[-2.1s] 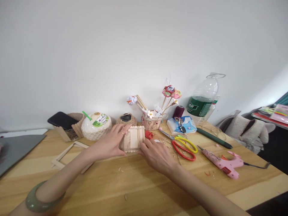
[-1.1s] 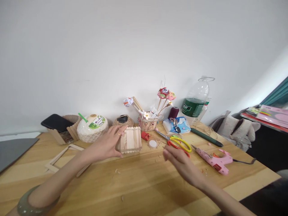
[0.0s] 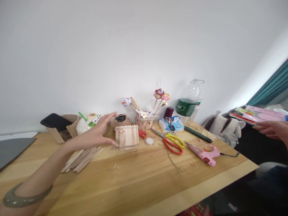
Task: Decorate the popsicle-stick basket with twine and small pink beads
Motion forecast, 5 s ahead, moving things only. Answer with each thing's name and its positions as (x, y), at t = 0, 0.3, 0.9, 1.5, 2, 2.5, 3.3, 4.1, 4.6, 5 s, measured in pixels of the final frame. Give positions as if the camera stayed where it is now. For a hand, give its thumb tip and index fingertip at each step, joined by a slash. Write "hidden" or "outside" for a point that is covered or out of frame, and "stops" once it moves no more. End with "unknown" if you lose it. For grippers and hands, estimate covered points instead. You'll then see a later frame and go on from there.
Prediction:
dark green utility knife: (198, 134) (198, 134) (198, 134) (198, 134) (198, 134) (194, 132) (186, 127) (144, 142) (150, 133) (157, 141)
left hand: (116, 140)/(117, 112) (114, 124)/(115, 112) (122, 159)/(114, 172) (124, 173)/(122, 184) (139, 186)/(125, 192) (139, 176)/(129, 184) (122, 137)/(126, 123) (126, 143)/(127, 137) (128, 140)/(127, 135) (128, 137)/(125, 131)

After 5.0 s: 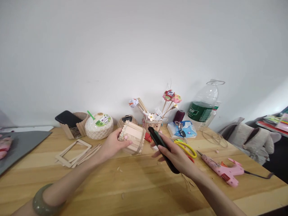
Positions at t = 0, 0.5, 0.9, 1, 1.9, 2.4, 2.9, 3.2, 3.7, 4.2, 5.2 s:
popsicle-stick basket: (133, 137) (130, 142) (132, 147) (133, 146) (134, 151) (134, 151) (134, 152) (133, 151) (133, 155) stops
dark green utility knife: (164, 150) (150, 128) (140, 117) (141, 117) (153, 135) (152, 136) (154, 138) (154, 139) (155, 141) stops
left hand: (132, 140)/(130, 133) (128, 147)/(127, 134) (126, 150)/(128, 141) (128, 150)/(130, 141) (128, 152)/(133, 144) (130, 151)/(134, 143) (127, 147)/(132, 146) (128, 148)/(126, 150) (126, 154)/(126, 153) (126, 154)/(125, 154) (127, 153)/(127, 153)
right hand: (157, 146)/(153, 136) (151, 135)/(150, 139) (155, 131)/(152, 125) (156, 132)/(151, 124) (152, 148)/(139, 144) (151, 148)/(138, 142) (149, 150)/(138, 143) (148, 151)/(137, 144) (150, 151)/(137, 146) stops

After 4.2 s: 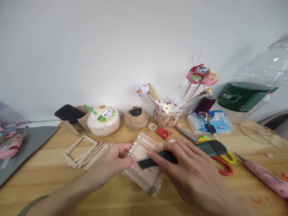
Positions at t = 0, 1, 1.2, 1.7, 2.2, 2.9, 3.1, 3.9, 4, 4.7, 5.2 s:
popsicle-stick basket: (145, 164) (144, 162) (144, 162) (144, 162) (143, 160) (146, 160) (146, 157) (147, 158) (147, 158) (146, 155) (146, 155)
left hand: (135, 164)/(134, 163) (136, 162)/(137, 162) (136, 162)/(139, 160) (136, 161)/(136, 161) (135, 160)/(135, 159) (137, 162)/(137, 163) (138, 160)/(139, 162) (140, 159)/(138, 163) (140, 160)/(138, 163) (138, 157)/(138, 162) (138, 157)/(134, 164)

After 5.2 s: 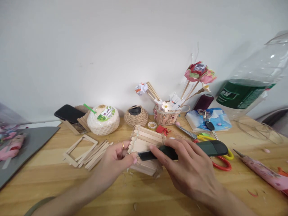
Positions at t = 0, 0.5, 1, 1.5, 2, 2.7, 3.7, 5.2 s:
popsicle-stick basket: (146, 152) (146, 152) (146, 151) (145, 149) (144, 149) (146, 138) (146, 133) (141, 131)
dark green utility knife: (183, 152) (183, 152) (182, 152) (176, 150) (176, 151) (179, 153) (177, 161) (172, 155)
left hand: (138, 154)/(134, 161) (138, 155)/(138, 159) (138, 153)/(137, 158) (138, 152)/(134, 159) (137, 153)/(139, 154) (138, 150)/(140, 147) (135, 155)/(137, 157) (134, 147)/(139, 138)
right hand: (169, 156)/(151, 147) (170, 157)/(150, 148) (169, 156)/(150, 147) (168, 153)/(150, 145) (167, 152)/(150, 144) (176, 154)/(165, 140) (165, 160)/(160, 155) (171, 158)/(149, 145)

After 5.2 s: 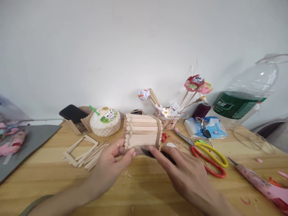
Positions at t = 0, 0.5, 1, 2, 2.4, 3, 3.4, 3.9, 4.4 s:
dark green utility knife: (170, 158) (173, 162) (172, 162) (173, 162) (173, 162) (174, 162) (174, 163) (174, 162) (179, 163)
left hand: (135, 149)/(140, 141) (135, 154)/(144, 149) (134, 154)/(141, 151) (134, 156)/(137, 158) (134, 156)/(139, 157) (134, 159)/(141, 157) (135, 156)/(139, 158) (136, 154)/(139, 158) (137, 156)/(141, 161)
right hand: (170, 161)/(149, 148) (170, 165)/(146, 151) stops

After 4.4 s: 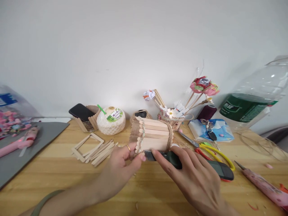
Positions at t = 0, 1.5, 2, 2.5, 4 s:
left hand: (144, 155)/(146, 159) (147, 152)/(149, 153) (145, 154)/(153, 146) (144, 156)/(154, 150) (143, 156)/(148, 163)

